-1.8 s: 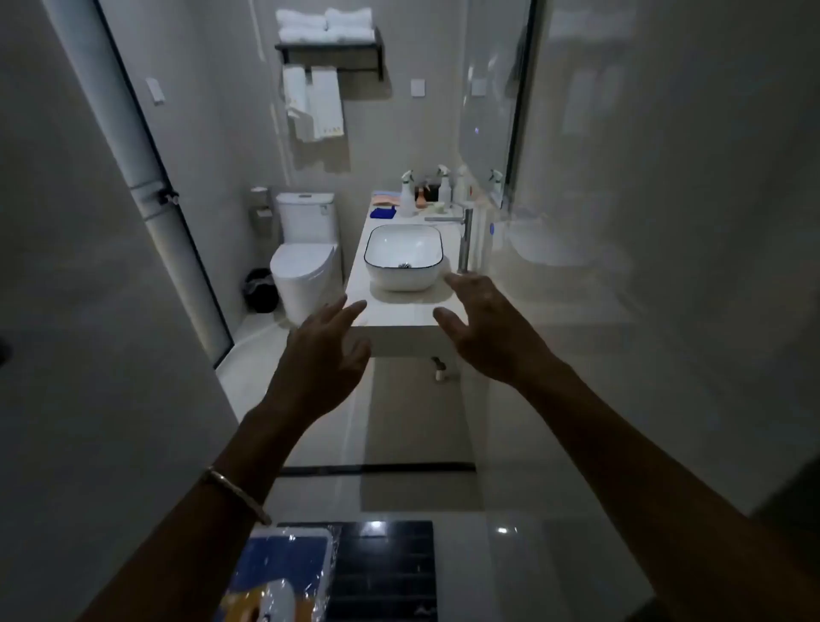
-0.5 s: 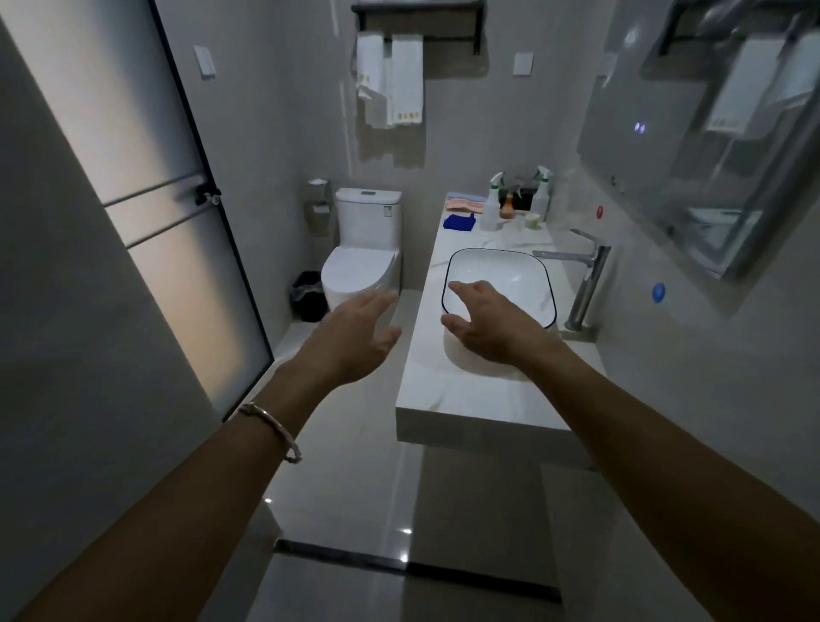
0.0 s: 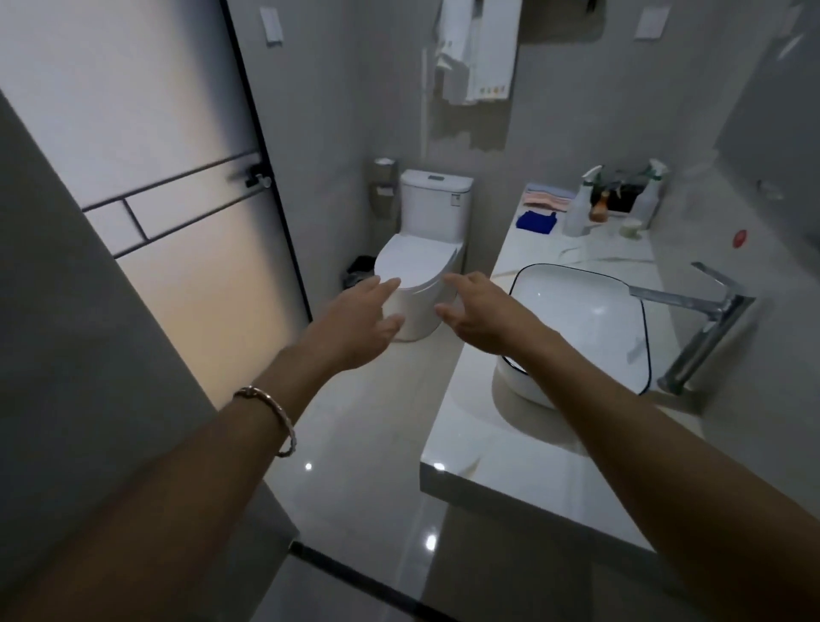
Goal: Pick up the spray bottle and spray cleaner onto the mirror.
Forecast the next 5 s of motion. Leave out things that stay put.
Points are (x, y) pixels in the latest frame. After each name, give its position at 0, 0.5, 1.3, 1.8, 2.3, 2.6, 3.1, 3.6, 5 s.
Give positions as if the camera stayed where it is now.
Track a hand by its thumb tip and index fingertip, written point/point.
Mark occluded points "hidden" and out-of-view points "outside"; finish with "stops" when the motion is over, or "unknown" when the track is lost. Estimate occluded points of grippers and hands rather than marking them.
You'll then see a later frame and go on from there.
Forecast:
translucent white spray bottle with green nozzle: (579, 208) (579, 208) (579, 208) (579, 208) (579, 208) (579, 208) (579, 208) (582, 202) (666, 32)
left hand: (402, 310)/(396, 269) (377, 212)/(380, 190) (409, 159)/(411, 146) (472, 139)/(480, 127) (530, 116)/(545, 105) (548, 126)/(562, 115) (569, 150)/(576, 148) (597, 175)/(599, 176) outside
right hand: (434, 305)/(441, 270) (407, 213)/(420, 195) (429, 155)/(438, 144) (482, 140)/(494, 133) (540, 120)/(558, 112) (559, 129)/(578, 123) (574, 160)/(589, 159) (597, 171)/(613, 172) outside

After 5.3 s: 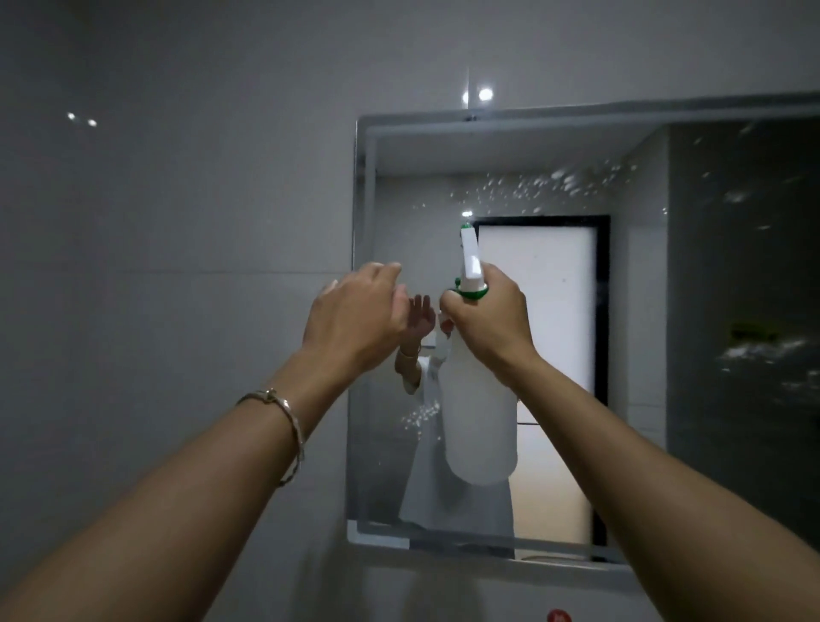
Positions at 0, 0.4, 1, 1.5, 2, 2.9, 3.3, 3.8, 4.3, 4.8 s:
translucent white spray bottle with green nozzle: (478, 391) (459, 377) (454, 395) (457, 404) (599, 416) outside outside outside outside outside
left hand: (404, 280)/(398, 255) (367, 262)/(363, 250) (366, 279)/(364, 268) (369, 291)/(370, 286) (467, 291)/(459, 292) (632, 293)/(597, 279) (599, 321)/(576, 302) (600, 328)/(570, 304) (612, 347)/(591, 320) (703, 318)/(678, 292)
right hand: (441, 295)/(452, 292) (419, 283)/(427, 282) (418, 293)/(431, 282) (421, 293)/(433, 291) (566, 301)/(568, 300) (767, 289)/(756, 289) (758, 312)/(747, 307) (705, 325)/(718, 322) (738, 328)/(746, 325) outside

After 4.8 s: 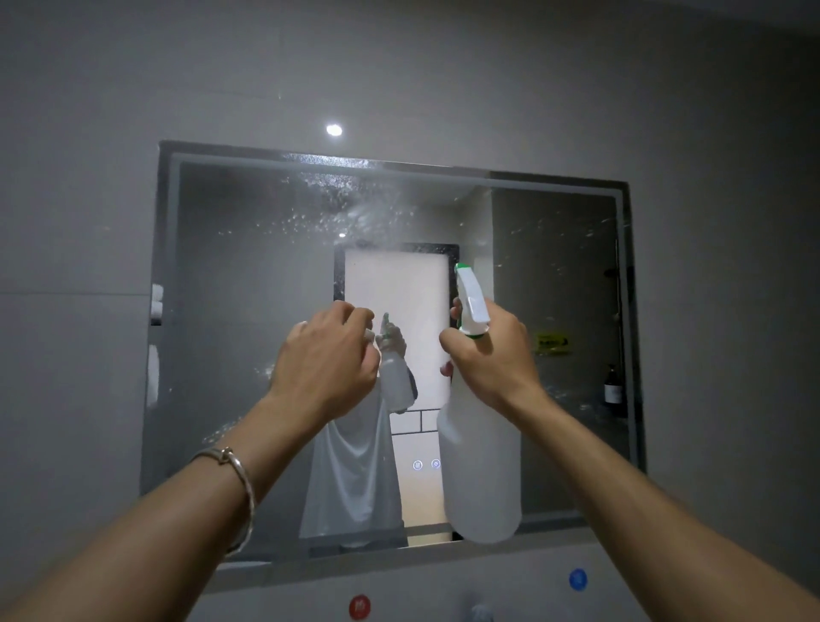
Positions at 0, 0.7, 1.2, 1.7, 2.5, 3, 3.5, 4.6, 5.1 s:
translucent white spray bottle with green nozzle: (480, 436) (583, 422) (649, 422) (712, 417) (777, 418) (787, 420) (779, 432) (757, 487) (692, 480)
left hand: (371, 334)/(367, 314) (483, 326)/(472, 304) (538, 333)/(522, 308) (615, 331)/(593, 307) (695, 331)/(674, 303) (710, 339)/(688, 311) (698, 346)/(677, 318) (654, 400)/(633, 374) (590, 394)/(570, 371)
right hand: (443, 332)/(453, 332) (551, 325)/(553, 322) (609, 330)/(609, 328) (671, 328)/(681, 329) (742, 325)/(752, 321) (760, 329)/(763, 322) (746, 337)/(741, 325) (704, 387)/(705, 378) (649, 388)/(646, 382)

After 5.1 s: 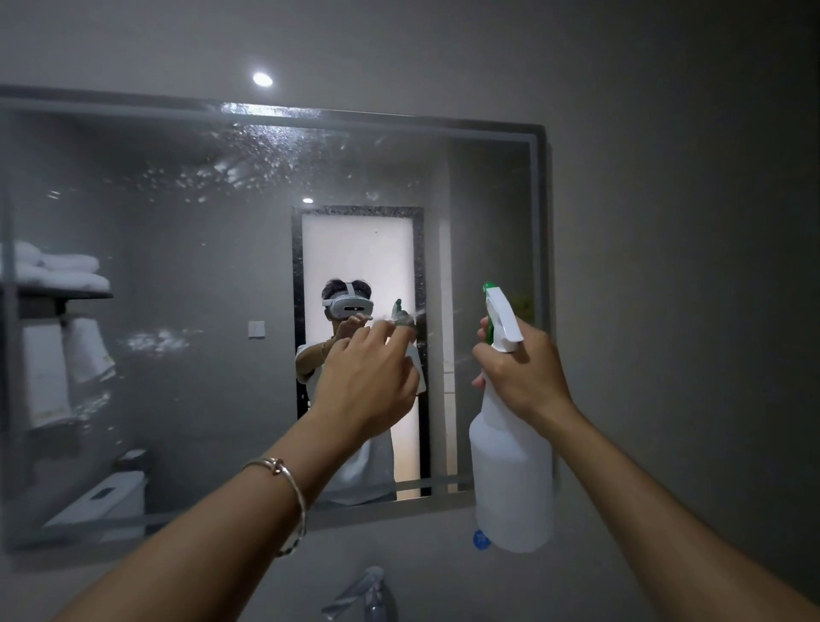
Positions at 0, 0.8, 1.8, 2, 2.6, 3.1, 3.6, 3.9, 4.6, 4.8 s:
translucent white spray bottle with green nozzle: (510, 446) (336, 456) (197, 474) (158, 479) (29, 526) outside outside outside (23, 561) (4, 617)
left hand: (410, 357)/(406, 333) (236, 361)/(238, 346) (69, 385)/(76, 352) (19, 388)/(30, 352) outside outside outside outside outside outside
right hand: (479, 349)/(481, 342) (302, 358)/(308, 356) (161, 366)/(165, 371) (117, 368)/(128, 374) outside/(4, 400) outside outside outside outside outside

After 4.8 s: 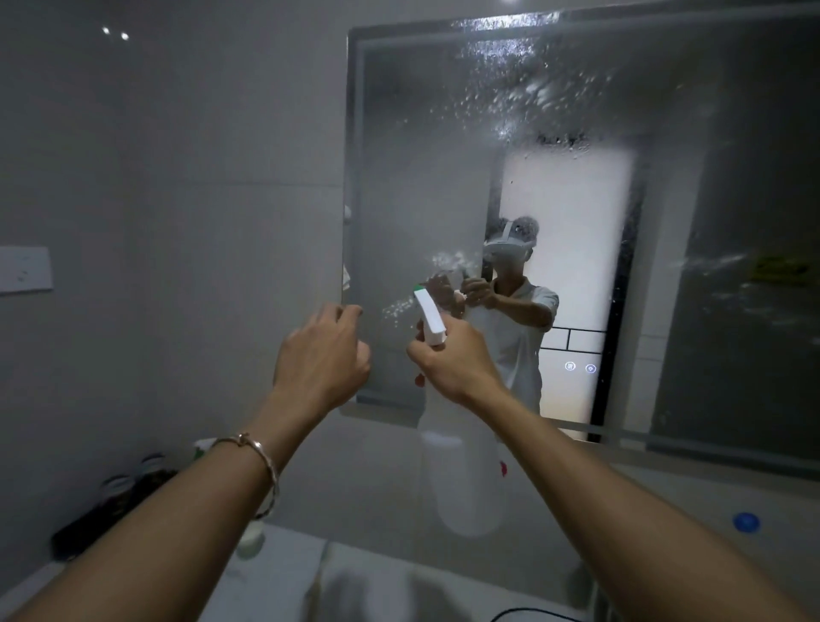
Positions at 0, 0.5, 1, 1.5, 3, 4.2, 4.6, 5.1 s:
translucent white spray bottle with green nozzle: (460, 441) (425, 490) (469, 493) (571, 504) outside outside outside outside
left hand: (358, 335)/(357, 301) (322, 378)/(320, 349) (353, 391)/(353, 361) (461, 390)/(457, 364) (755, 412)/(740, 381) outside outside outside
right hand: (411, 343)/(420, 349) (376, 393)/(382, 398) (411, 396)/(423, 402) (527, 399)/(535, 408) outside outside outside outside

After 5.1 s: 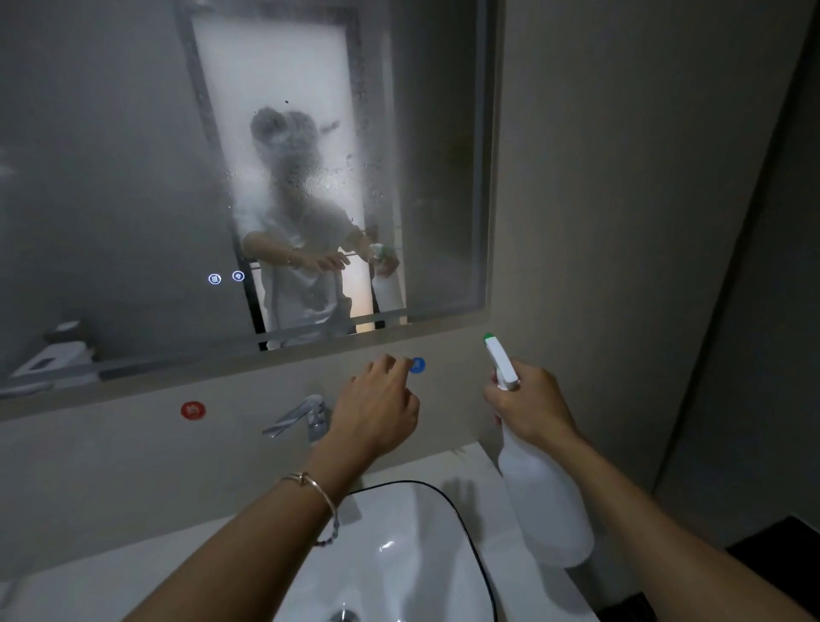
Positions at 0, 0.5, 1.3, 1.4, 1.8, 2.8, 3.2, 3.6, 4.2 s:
translucent white spray bottle with green nozzle: (538, 473) (474, 471) (325, 484) (306, 490) (215, 537) outside outside outside outside
left hand: (414, 381)/(412, 348) (367, 388)/(366, 356) (198, 412)/(203, 375) (169, 416)/(175, 378) (36, 448)/(52, 404) outside outside outside outside
right hand: (494, 392)/(500, 393) (425, 394)/(427, 393) (269, 409)/(280, 409) (255, 413)/(263, 412) (160, 441)/(174, 447) outside outside outside outside

